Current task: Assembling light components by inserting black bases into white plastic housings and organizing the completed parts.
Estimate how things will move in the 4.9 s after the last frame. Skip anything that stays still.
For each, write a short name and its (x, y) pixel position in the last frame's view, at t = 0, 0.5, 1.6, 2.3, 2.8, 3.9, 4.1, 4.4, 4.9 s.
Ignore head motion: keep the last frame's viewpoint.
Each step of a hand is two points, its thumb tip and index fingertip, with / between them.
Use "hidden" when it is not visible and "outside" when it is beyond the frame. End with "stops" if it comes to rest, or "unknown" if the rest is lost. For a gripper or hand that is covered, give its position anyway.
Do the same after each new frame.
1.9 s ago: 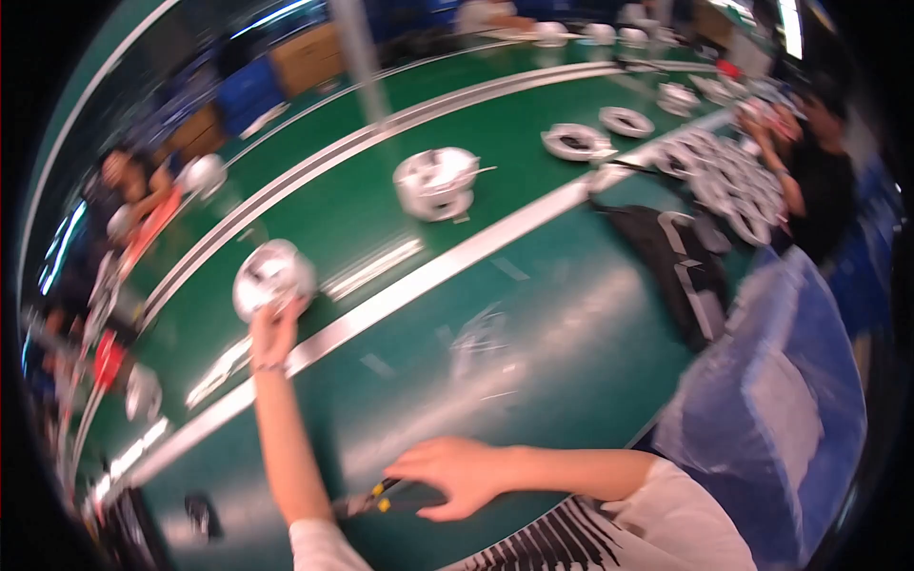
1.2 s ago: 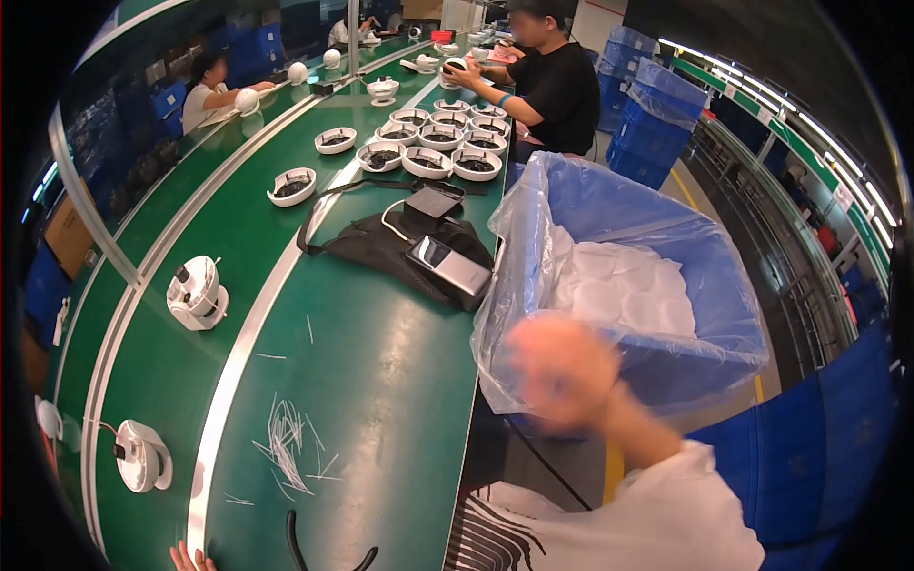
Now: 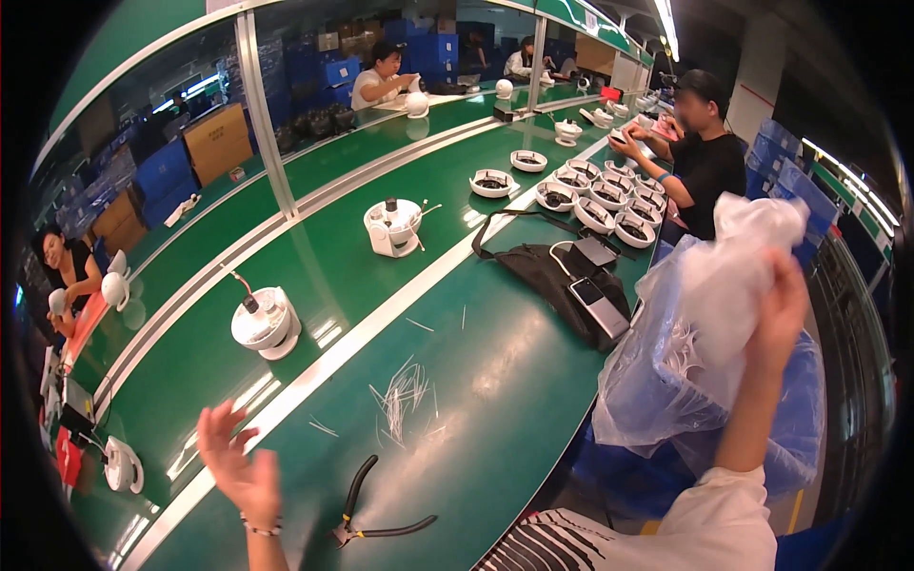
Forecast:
white foam packing sheet: (731, 285) (470, 504) (863, 344) (851, 363) (826, 308) (516, 562) outside (680, 486) (770, 477)
left hand: (268, 449)/(208, 405) (415, 543)/(419, 507) (410, 437)/(435, 412) (405, 419)/(425, 406) (516, 446)/(498, 370) (582, 499)/(609, 485) (579, 513)/(610, 481) (533, 515)/(518, 439) (594, 484)/(609, 425)
right hand: (755, 278)/(761, 252) outside/(435, 495) (865, 384)/(852, 402) (852, 410)/(838, 434) (840, 342)/(837, 324) (604, 427)/(575, 414) (576, 482)/(529, 456) (623, 463)/(536, 423) (595, 514)/(599, 436)

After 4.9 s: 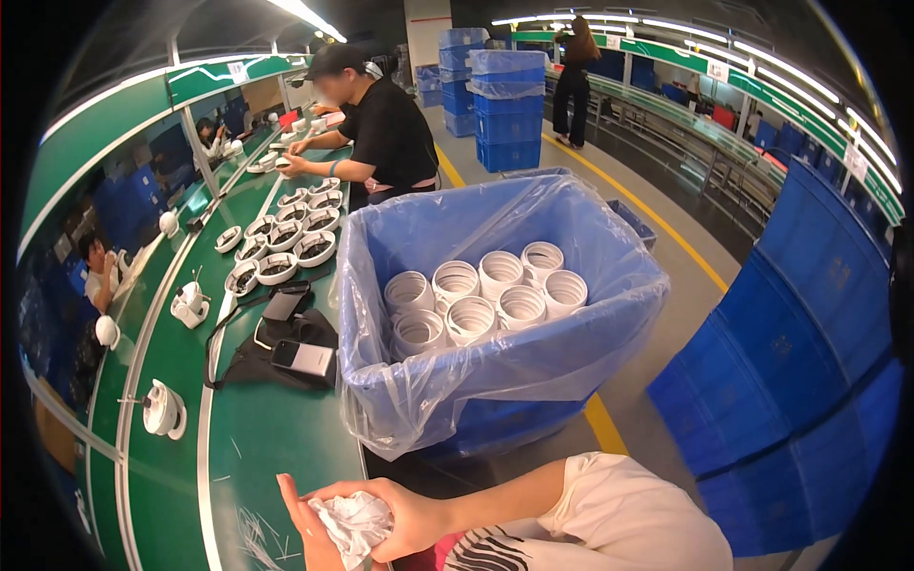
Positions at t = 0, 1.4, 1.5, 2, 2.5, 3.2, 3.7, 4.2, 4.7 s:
black and yellow cutting pliers: outside outside outside outside outside outside (116, 506) (143, 523) (123, 488)
left hand: (369, 524)/(294, 498) outside unknown
right hand: (374, 555)/(311, 503) (644, 124)/(628, 116) (602, 170)/(591, 159) (432, 375)/(409, 349) outside outside (111, 484)/(99, 488) (133, 498)/(127, 503) (119, 467)/(114, 465)

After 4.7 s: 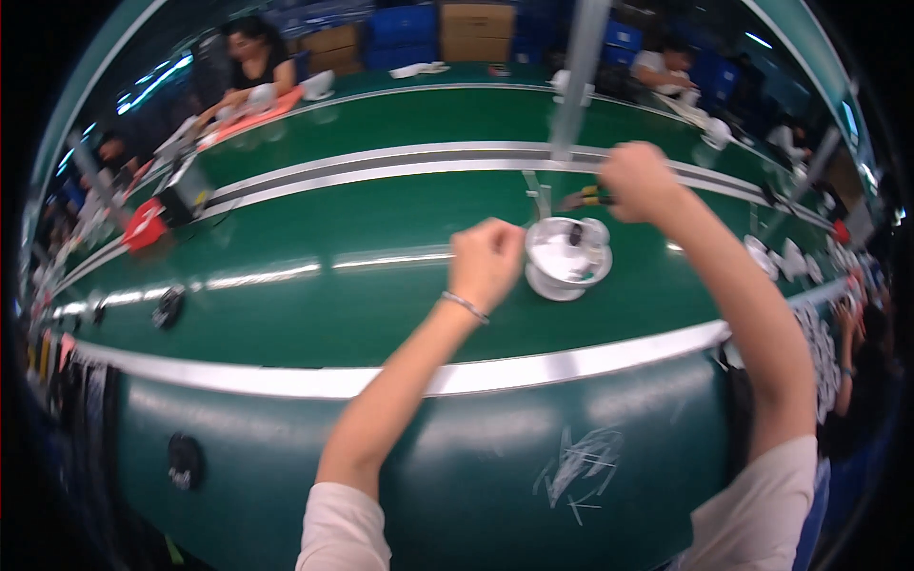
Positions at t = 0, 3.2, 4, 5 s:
black and yellow cutting pliers: (590, 197) hidden (429, 548) (429, 548)
stack of white plastic rings: hidden outside (803, 433) (729, 380)
left hand: (522, 232)/(515, 237) (328, 350)/(323, 336) (374, 396)/(380, 390) (350, 387)/(352, 377)
right hand: (628, 202)/(627, 190) outside (809, 457)/(809, 439) outside/(780, 560)

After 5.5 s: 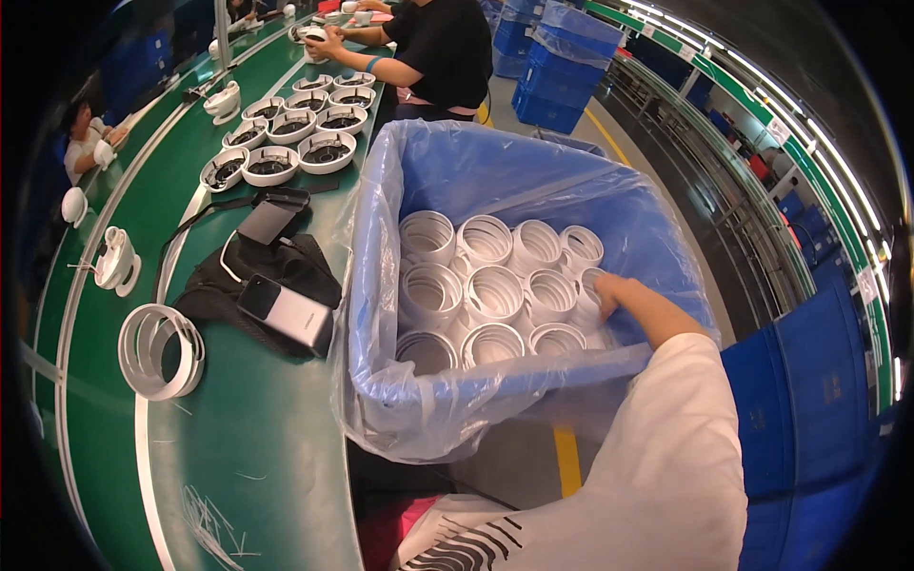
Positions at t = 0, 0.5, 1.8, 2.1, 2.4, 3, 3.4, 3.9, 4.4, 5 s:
stack of white plastic rings: (594, 290) (604, 294) (231, 453) (242, 387) (226, 377) (206, 398) (206, 398) (229, 355) (256, 381) (212, 367)
right hand: (602, 325)/(604, 298) (584, 332)/(586, 318) (363, 399)/(336, 363) (288, 341)/(278, 343) (280, 343)/(285, 323) (373, 485)/(359, 408) (349, 480)/(298, 457) (514, 470)/(509, 462) (616, 282)/(619, 271) (593, 345)/(595, 345)

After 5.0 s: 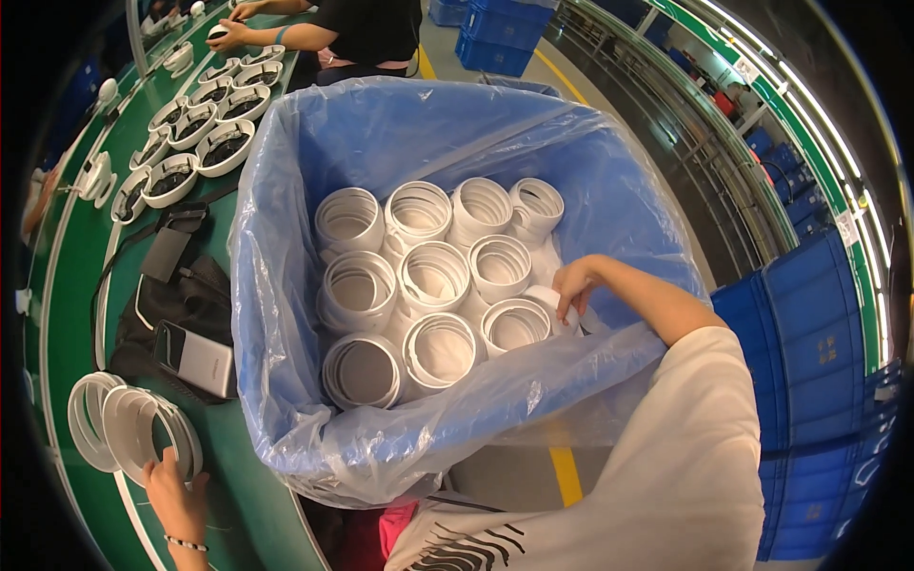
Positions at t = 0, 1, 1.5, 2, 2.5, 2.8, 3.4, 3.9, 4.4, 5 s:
stack of white plastic rings: (94, 420) (94, 420) (94, 420) (94, 420) (94, 420) (94, 420) (94, 420) (94, 420) (108, 413) (109, 396)
stack of white plastic rings: (151, 434) (134, 448) (135, 437) (149, 432) (174, 463) (161, 449) (131, 465) (129, 443) (135, 467) (138, 457)
single white plastic ring: (551, 307) (92, 420) (89, 409) (89, 416) (122, 440) (136, 437) (122, 457) (123, 434) (126, 456) (130, 447)
left hand: (195, 483)/(170, 454) (209, 474)/(177, 457) (216, 467)/(171, 431) (210, 458)/(191, 440) (240, 486)/(223, 483) (216, 468)/(198, 459) (203, 492)/(153, 473) (185, 447)/(168, 433) (84, 394)/(71, 388) (92, 383)/(98, 389)
right hand: (558, 318)/(560, 316) (78, 339)/(90, 379) (83, 324)/(85, 370) (81, 327)/(84, 370) (94, 369)/(116, 411) (106, 372)/(131, 394) (129, 393)/(126, 365) (131, 405)/(105, 372) (142, 437)/(107, 415) (144, 431)/(112, 405)

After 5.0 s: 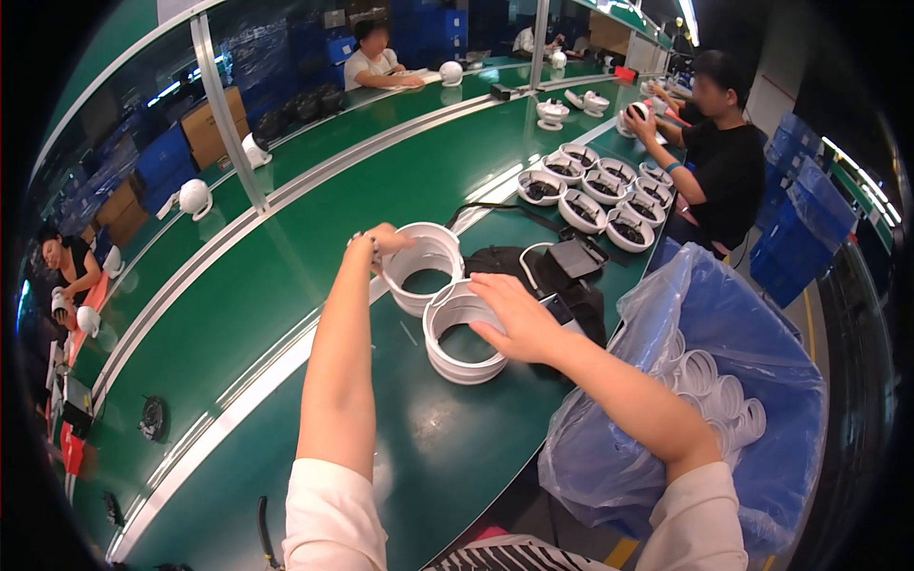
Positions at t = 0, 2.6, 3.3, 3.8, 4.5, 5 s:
stack of white plastic rings: (748, 421) (742, 442) (793, 357) (544, 419) (539, 391) (541, 399)
right hand: (478, 325)/(473, 286) (716, 456)/(727, 451) (769, 394)/(791, 385) (568, 430)/(552, 437) (532, 444)/(568, 400) (535, 445)/(588, 401)

